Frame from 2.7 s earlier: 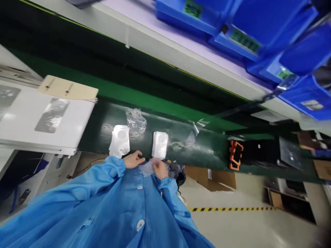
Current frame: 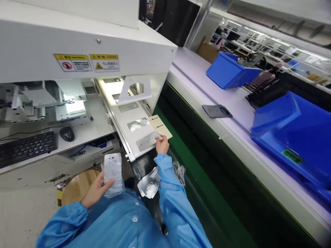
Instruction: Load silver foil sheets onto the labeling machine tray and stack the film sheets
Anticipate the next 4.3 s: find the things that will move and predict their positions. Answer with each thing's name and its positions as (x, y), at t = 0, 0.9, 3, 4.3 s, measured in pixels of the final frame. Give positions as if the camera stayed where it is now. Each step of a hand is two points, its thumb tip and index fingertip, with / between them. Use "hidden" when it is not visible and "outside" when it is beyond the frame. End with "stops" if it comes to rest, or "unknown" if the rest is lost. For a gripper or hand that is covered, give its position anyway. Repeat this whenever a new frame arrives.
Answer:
clear plastic bag: (113, 175) (113, 167) hidden hidden
clear plastic bag: hidden hidden (183, 231) (183, 242)
silver foil sheet: (147, 141) (148, 139) (134, 120) (134, 120)
left hand: (116, 179)/(114, 171) (115, 170)/(114, 163) (173, 237)/(170, 227) outside/(175, 233)
right hand: (158, 138)/(160, 136) (142, 142)/(146, 137) unknown

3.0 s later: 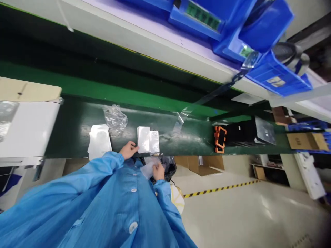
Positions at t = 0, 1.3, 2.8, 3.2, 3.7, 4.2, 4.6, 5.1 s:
clear plastic bag: (143, 139) (140, 147) (27, 195) (15, 195) (15, 188) (37, 181) (33, 185) (57, 172)
silver foil sheet: hidden hidden (35, 122) (17, 117) outside (2, 119) outside outside
white film sheet: hidden hidden (49, 180) (40, 181) (42, 176) (57, 170) (53, 173) (73, 162)
left hand: (139, 149)/(135, 147) (138, 153)/(134, 149) (19, 205)/(33, 187) (6, 206)/(22, 191) (6, 198)/(23, 183) (29, 190)/(41, 175) (24, 194)/(37, 177) (51, 179)/(62, 166)

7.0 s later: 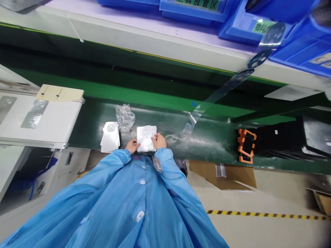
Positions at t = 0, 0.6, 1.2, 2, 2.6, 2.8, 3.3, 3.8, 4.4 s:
clear plastic bag: (144, 138) (137, 137) (123, 146) (99, 160) (24, 183) (25, 177) (37, 170) (40, 169) (69, 157)
silver foil sheet: hidden hidden hidden (94, 155) (48, 119) (42, 119) (43, 113) (33, 113) (37, 114)
white film sheet: hidden hidden hidden hidden (43, 176) (44, 171) (53, 166) (54, 165) (93, 128)
left hand: (143, 144)/(138, 143) (138, 142)/(136, 139) (122, 155)/(124, 145) (99, 168)/(104, 155) (17, 185)/(30, 177) (18, 179)/(34, 173) (31, 172)/(43, 165) (31, 170)/(46, 163) (65, 160)/(73, 153)
right hand: (152, 139)/(154, 137) (159, 138)/(161, 139) (123, 144)/(127, 142) (95, 142)/(102, 143) (47, 104)/(51, 100) (43, 118)/(43, 111) (44, 123)/(45, 117) (34, 124)/(35, 117) (89, 114)/(91, 116)

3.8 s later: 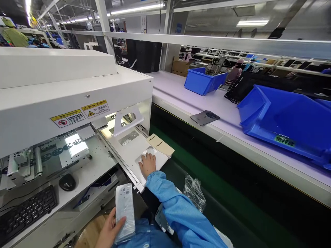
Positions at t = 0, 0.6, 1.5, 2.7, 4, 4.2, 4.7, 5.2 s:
clear plastic bag: (125, 212) (149, 220) hidden hidden hidden hidden hidden hidden
clear plastic bag: hidden hidden outside outside (152, 243) (152, 239) (152, 231) (123, 213)
silver foil sheet: (145, 155) (130, 143) stops
silver foil sheet: hidden hidden hidden hidden hidden hidden (148, 220) (147, 164)
white film sheet: (125, 208) (168, 192) (170, 203) (170, 203) (170, 203) (170, 203) hidden hidden
left hand: (126, 213)/(125, 203) (149, 225)/(149, 216) outside outside (152, 237)/(153, 233) (151, 241)/(152, 241) (151, 240)/(155, 224) (123, 222)/(126, 210)
right hand: (140, 162)/(142, 156) (179, 183)/(176, 184) unknown

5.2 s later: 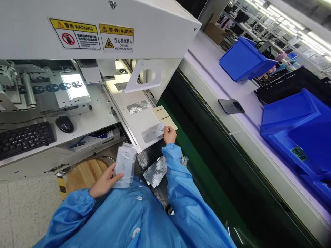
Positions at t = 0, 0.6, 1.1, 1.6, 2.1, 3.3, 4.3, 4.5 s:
clear plastic bag: (125, 166) (120, 161) (131, 161) (143, 172) (145, 183) (125, 170) (132, 176) (130, 173)
silver foil sheet: (154, 132) (150, 122) (142, 101) stops
silver foil sheet: hidden hidden hidden hidden hidden (125, 168) (154, 134) (153, 133)
white film sheet: hidden hidden hidden hidden (147, 180) hidden (159, 172) (159, 172)
left hand: (125, 173)/(126, 164) (121, 167)/(121, 161) (129, 166)/(130, 159) (143, 170)/(144, 165) (145, 190)/(145, 182) (128, 180)/(124, 171) (135, 189)/(134, 176) (133, 185)/(131, 174)
right hand: (166, 127)/(166, 127) (145, 131)/(148, 126) (145, 135)/(144, 132) (171, 161)/(167, 159) (151, 182)/(151, 182) unknown

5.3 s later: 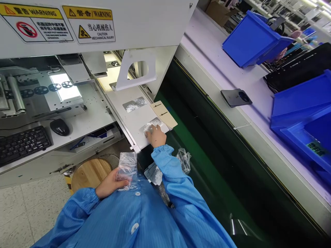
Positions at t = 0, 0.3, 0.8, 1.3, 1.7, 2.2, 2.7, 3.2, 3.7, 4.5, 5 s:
clear plastic bag: (127, 171) (129, 171) (130, 171) (130, 171) (130, 171) (130, 170) (133, 167) (155, 188) (158, 193) hidden hidden
left hand: (130, 182)/(129, 171) (132, 181)/(131, 171) (132, 183)/(130, 172) (133, 182)/(132, 171) (133, 181)/(132, 171) (133, 180)/(131, 171) (136, 177)/(135, 168) (156, 186)/(157, 187) (157, 182)/(157, 183) (167, 186)/(162, 172) (167, 182)/(165, 161)
right hand: (147, 132)/(152, 125) (149, 138)/(153, 133) (144, 140)/(142, 130) (143, 133)/(146, 126) (142, 133)/(145, 126) (143, 132)/(145, 125) (146, 144)/(146, 144) (152, 190)/(150, 184) (165, 185)/(159, 184) unknown

